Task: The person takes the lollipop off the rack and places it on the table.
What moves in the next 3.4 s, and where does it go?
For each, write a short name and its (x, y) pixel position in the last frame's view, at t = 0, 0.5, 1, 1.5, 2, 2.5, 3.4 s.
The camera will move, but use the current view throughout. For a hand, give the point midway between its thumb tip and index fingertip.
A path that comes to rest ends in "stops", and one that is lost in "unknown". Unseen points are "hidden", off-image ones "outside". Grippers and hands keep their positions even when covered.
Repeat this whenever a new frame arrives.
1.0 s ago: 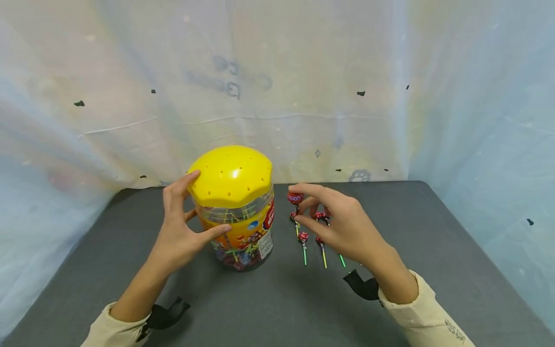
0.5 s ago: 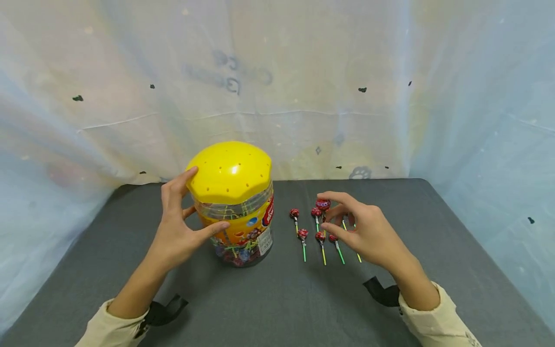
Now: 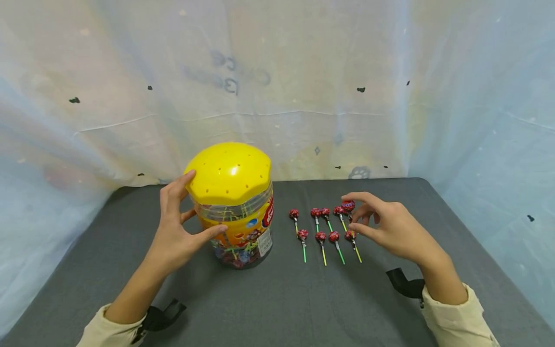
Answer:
red lollipop with yellow stick: (349, 209) (360, 212) (361, 218) (361, 223) (362, 234) stops
right hand: (344, 216) (356, 218) (356, 222) (357, 227) (358, 237) stops

